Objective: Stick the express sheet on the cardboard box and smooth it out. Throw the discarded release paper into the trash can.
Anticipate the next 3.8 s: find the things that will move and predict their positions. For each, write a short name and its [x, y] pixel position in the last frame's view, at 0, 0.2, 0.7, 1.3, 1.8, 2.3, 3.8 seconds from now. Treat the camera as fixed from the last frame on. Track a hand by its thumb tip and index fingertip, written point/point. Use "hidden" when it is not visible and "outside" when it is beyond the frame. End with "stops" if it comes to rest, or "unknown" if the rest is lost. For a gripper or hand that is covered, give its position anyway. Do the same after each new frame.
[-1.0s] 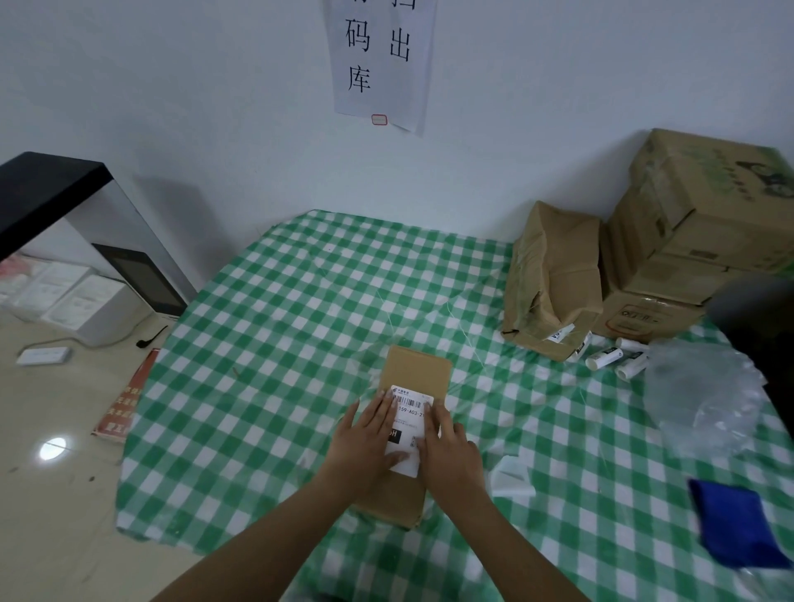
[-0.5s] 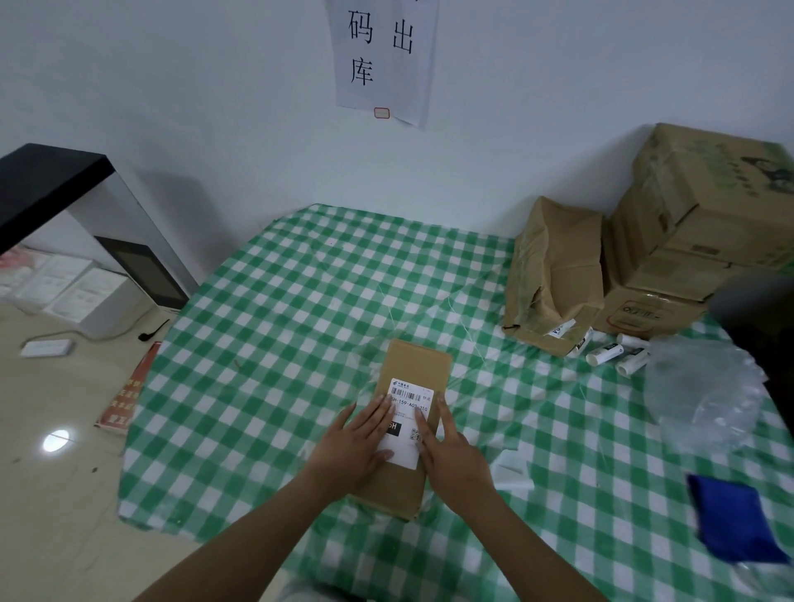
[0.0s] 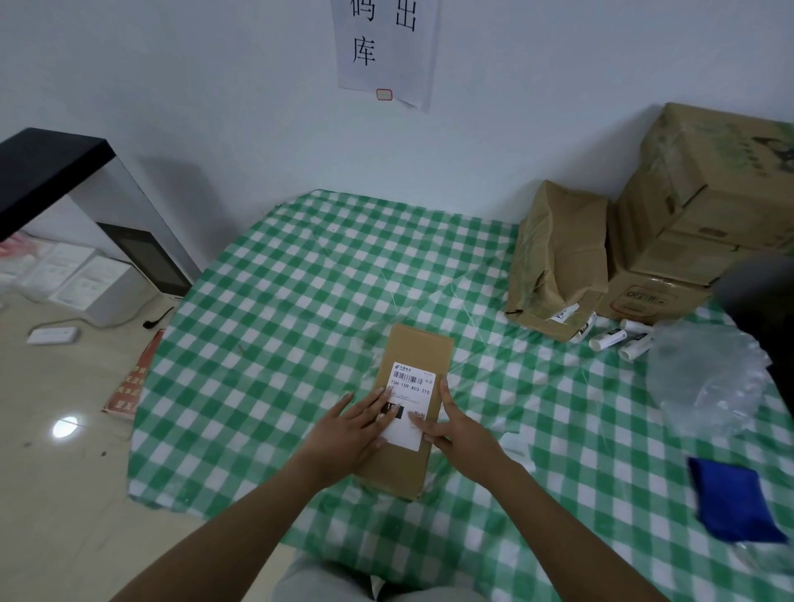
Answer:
left hand: [383, 431]/[390, 408] [384, 430]/[391, 412] [388, 428]/[387, 419] [388, 447]/[388, 428] [385, 440]/[382, 431] [367, 445]/[381, 416] outside
right hand: [427, 433]/[408, 414] [428, 436]/[415, 421] [411, 435]/[411, 395] [410, 432]/[410, 392] [503, 485]/[496, 472] [507, 500]/[510, 478] outside

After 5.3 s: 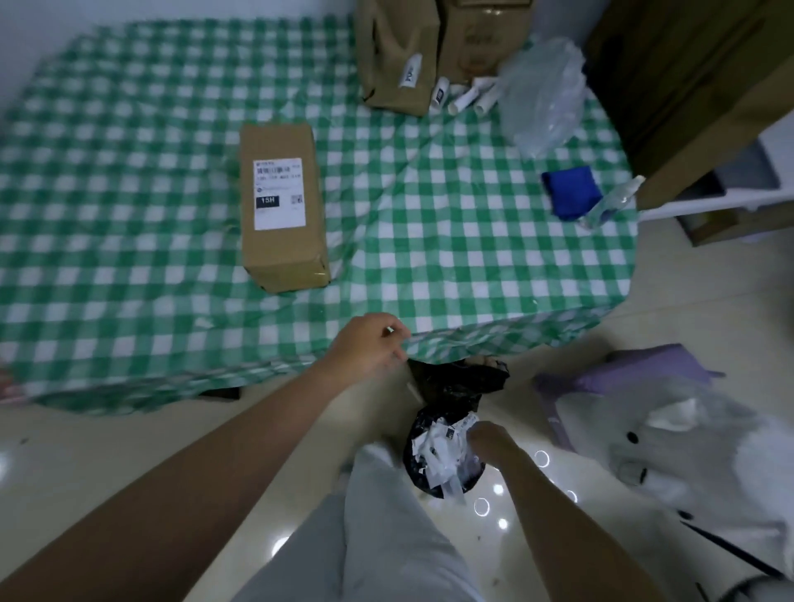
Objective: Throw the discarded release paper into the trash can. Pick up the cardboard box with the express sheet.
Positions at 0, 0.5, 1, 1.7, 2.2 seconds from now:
long cardboard box with white shipping label: [282, 205] [282, 205] [282, 205] [281, 205] [268, 191]
left hand: [402, 329]/[406, 339] [279, 302]/[290, 310] [226, 219]/[222, 220] [240, 175]/[247, 194] [230, 152]/[238, 170]
right hand: [474, 436]/[475, 441] [416, 357]/[422, 374] [352, 252]/[349, 261] [312, 168]/[314, 192] [281, 166]/[296, 176]

